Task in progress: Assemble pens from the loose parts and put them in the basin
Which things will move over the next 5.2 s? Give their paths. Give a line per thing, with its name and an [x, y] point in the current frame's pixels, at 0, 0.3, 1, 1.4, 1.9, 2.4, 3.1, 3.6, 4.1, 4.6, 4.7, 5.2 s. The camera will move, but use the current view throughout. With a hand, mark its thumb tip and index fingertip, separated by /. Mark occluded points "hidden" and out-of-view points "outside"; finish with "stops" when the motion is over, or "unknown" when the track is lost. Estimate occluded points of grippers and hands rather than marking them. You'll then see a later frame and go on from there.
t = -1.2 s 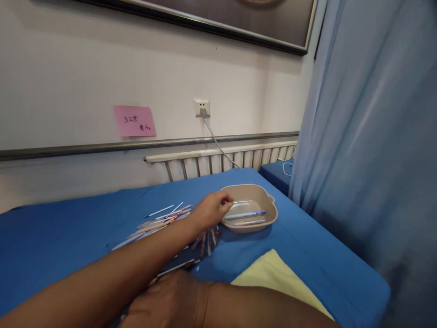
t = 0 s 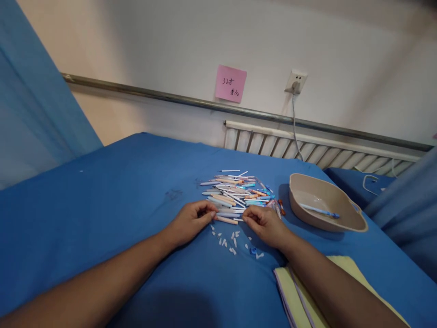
peach pen barrel: [227, 220] [227, 220] [227, 220] [226, 222] [226, 228] [220, 210] [222, 218] [228, 228] [215, 211] [217, 230] [218, 230] [207, 209]
white pen refill: [238, 220] [238, 220] [241, 219] [240, 212] [237, 212] [239, 210] [238, 217] [241, 227] [238, 205] [239, 209] [239, 208] [242, 207]
left hand: [217, 214]/[217, 216] [217, 214]/[218, 216] [214, 211]/[216, 214] [220, 222]/[225, 221] [224, 226]/[224, 228] [218, 210]/[221, 212] [223, 220]/[226, 220] [229, 228]/[231, 230] [217, 215]/[221, 215] [221, 234]/[217, 237] [221, 232]/[218, 235] [221, 215]/[215, 217]
right hand: [246, 219]/[245, 223] [248, 219]/[244, 218] [252, 221]/[246, 219] [250, 217]/[243, 215] [246, 218]/[242, 217] [250, 211]/[244, 211] [246, 214]/[241, 210] [238, 221]/[237, 213] [254, 202]/[253, 206] [254, 200]/[253, 207] [254, 200]/[253, 207] [258, 199]/[257, 207]

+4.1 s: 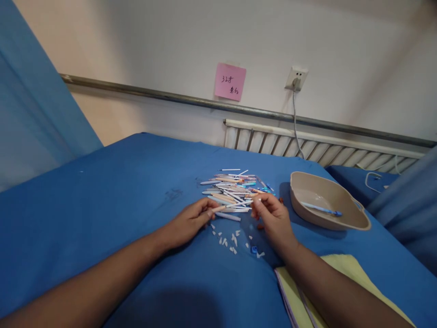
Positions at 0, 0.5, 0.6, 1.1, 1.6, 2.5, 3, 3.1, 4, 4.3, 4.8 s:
peach pen barrel: [215, 210] [217, 229] [218, 229] [207, 208] [207, 208] [207, 207] [209, 214] [208, 211] [209, 211] [209, 211] [215, 219]
white pen refill: [238, 204] [240, 207] [240, 207] [243, 205] [243, 205] [232, 211] [231, 217] [230, 215] [231, 214] [231, 214] [231, 218]
left hand: [217, 214]/[222, 214] [221, 233]/[217, 236] [222, 231]/[218, 234] [221, 214]/[215, 216] [221, 215]/[215, 217] [220, 214]/[214, 215] [222, 221]/[221, 211] [220, 218]/[220, 208] [218, 216]/[212, 225] [217, 215]/[213, 225] [220, 225]/[222, 224]
right hand: [255, 201]/[254, 205] [254, 199]/[254, 206] [255, 199]/[254, 206] [259, 198]/[258, 206] [257, 199]/[257, 207] [245, 209]/[247, 213] [235, 221]/[234, 223] [236, 219]/[236, 222] [240, 217]/[237, 219] [240, 217]/[237, 219] [242, 220]/[233, 217]

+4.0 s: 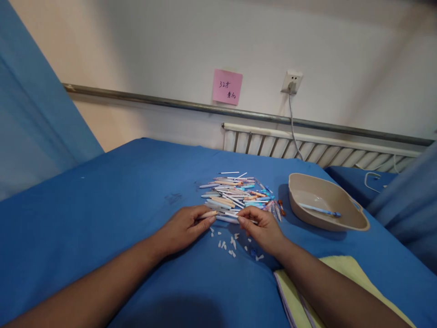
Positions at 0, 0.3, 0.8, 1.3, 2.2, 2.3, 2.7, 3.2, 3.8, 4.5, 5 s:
peach pen barrel: [208, 215] [207, 214] [214, 222] [223, 231] [217, 222] [217, 222] [219, 222] [219, 225] [218, 222] [204, 221] [205, 220]
white pen refill: [229, 217] [229, 217] [230, 221] [233, 231] [227, 213] [227, 213] [227, 215] [232, 217] [229, 214] [213, 197] [213, 198]
small blue pen topper: hidden hidden hidden hidden [252, 251] [253, 252] [246, 229] [244, 218] [247, 232] [249, 229] [249, 229]
left hand: [216, 219]/[211, 229] [216, 219]/[212, 228] [219, 228]/[222, 228] [227, 236]/[231, 238] [225, 225]/[229, 227] [225, 224]/[228, 227] [226, 226]/[228, 229] [225, 229]/[228, 233] [225, 227]/[227, 231] [214, 208]/[221, 211] [215, 208]/[221, 211]
right hand: [239, 219]/[236, 222] [239, 220]/[236, 222] [241, 223]/[232, 220] [239, 227]/[230, 218] [254, 264]/[253, 250] [256, 263]/[254, 251] [242, 238]/[244, 233] [243, 219]/[241, 218] [247, 237]/[242, 233] [253, 210]/[253, 214] [266, 203]/[267, 208]

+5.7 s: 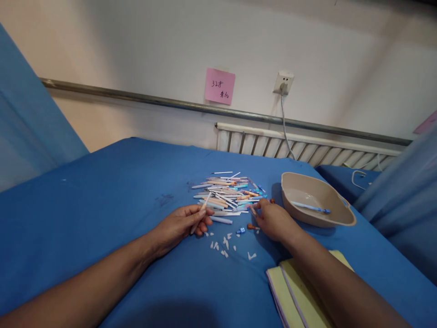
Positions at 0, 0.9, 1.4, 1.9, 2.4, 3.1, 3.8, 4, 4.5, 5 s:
peach pen barrel: [197, 221] [196, 221] [197, 221] [197, 222] [197, 221] [197, 219] [198, 219] [203, 218] [209, 225] [207, 227]
white pen refill: [206, 201] [206, 197] [206, 199] [207, 199] [207, 200] [206, 198] [207, 202] [212, 209] [221, 218] [221, 221]
light blue pen barrel: hidden hidden hidden hidden hidden hidden [241, 202] [237, 204] [236, 214] [237, 216]
left hand: [209, 212]/[214, 215] [207, 209]/[212, 212] [209, 210]/[213, 213] [209, 211]/[214, 214] [209, 211]/[213, 215] [209, 210]/[213, 213] [210, 212]/[214, 216] [212, 218]/[216, 222] [215, 227]/[216, 236] [216, 230]/[216, 239]
right hand: [259, 216]/[258, 208] [274, 211]/[272, 208] [266, 201]/[263, 203] [271, 209]/[269, 208] [267, 211]/[263, 209] [250, 215]/[247, 211] [241, 205]/[239, 205] [238, 200]/[237, 206] [236, 210]/[237, 215] [235, 214]/[237, 218]

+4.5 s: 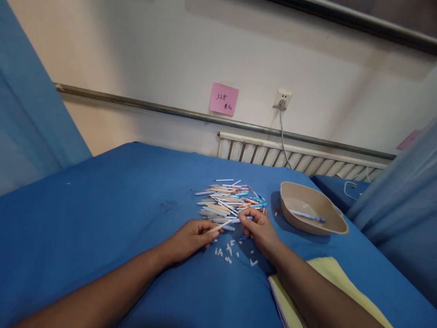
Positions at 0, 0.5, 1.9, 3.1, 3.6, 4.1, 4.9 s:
light blue pen barrel: [240, 220] [241, 222] [235, 231] [237, 231] [224, 215] [230, 217] [226, 215]
left hand: [221, 232]/[221, 241] [222, 235]/[220, 244] [219, 228]/[218, 226] [224, 244]/[221, 242] [219, 228]/[219, 232] [217, 223]/[220, 226] [217, 225]/[217, 226]
right hand: [240, 216]/[241, 221] [239, 220]/[240, 224] [232, 234]/[229, 232] [231, 237]/[232, 226] [259, 213]/[257, 211] [249, 240]/[243, 236] [246, 234]/[241, 233]

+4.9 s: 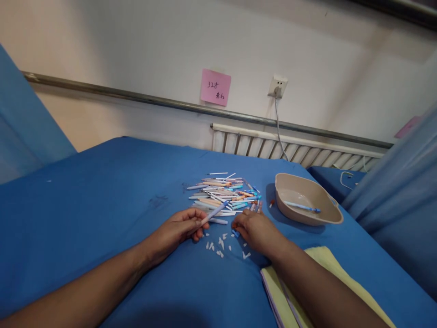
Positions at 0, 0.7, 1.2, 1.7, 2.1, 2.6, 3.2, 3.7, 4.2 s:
peach pen barrel: [203, 222] [205, 223] [207, 227] [205, 236] [206, 238] [207, 239] [207, 239] [208, 234] [259, 181]
light blue pen barrel: [217, 210] [219, 215] [223, 219] [224, 223] [223, 224] [223, 228] [220, 230] [220, 226] [280, 174]
small brown pen topper: [240, 229] [240, 208] [241, 211] [241, 213] [239, 213] [239, 217] [238, 215] [236, 213] [294, 168]
left hand: [207, 221]/[208, 222] [208, 224]/[210, 222] [210, 229]/[212, 228] [213, 237]/[216, 233] [213, 238]/[216, 238] [213, 243]/[216, 240] [214, 242]/[216, 241] [215, 235]/[216, 238] [265, 185]/[262, 185]
right hand: [239, 228]/[234, 228] [237, 213]/[236, 204] [240, 208]/[241, 203] [238, 212]/[240, 206] [242, 209]/[237, 208] [239, 213]/[242, 221] [235, 216]/[240, 234] [247, 205]/[243, 231] [232, 208]/[227, 219]

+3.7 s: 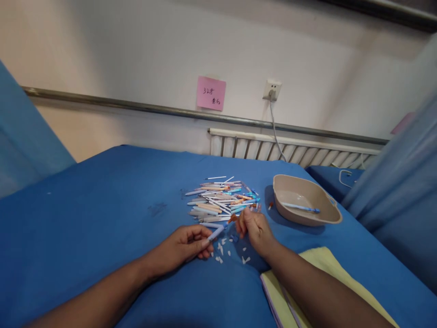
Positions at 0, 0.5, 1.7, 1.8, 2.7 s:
peach pen barrel: [206, 241] [255, 185] hidden hidden [289, 206]
light blue pen barrel: [218, 232] [274, 178] [307, 202] [308, 202] [306, 207]
small brown pen topper: [234, 219] [289, 171] [321, 203] [321, 203] [320, 209]
left hand: [213, 242]/[215, 245] [260, 189]/[259, 189] [291, 203]/[291, 201] [291, 203]/[292, 201] [190, 206]/[189, 207]
right hand: [244, 210]/[242, 236] [229, 214]/[225, 225] [219, 234]/[207, 225] [218, 233]/[207, 225] [243, 202]/[240, 215]

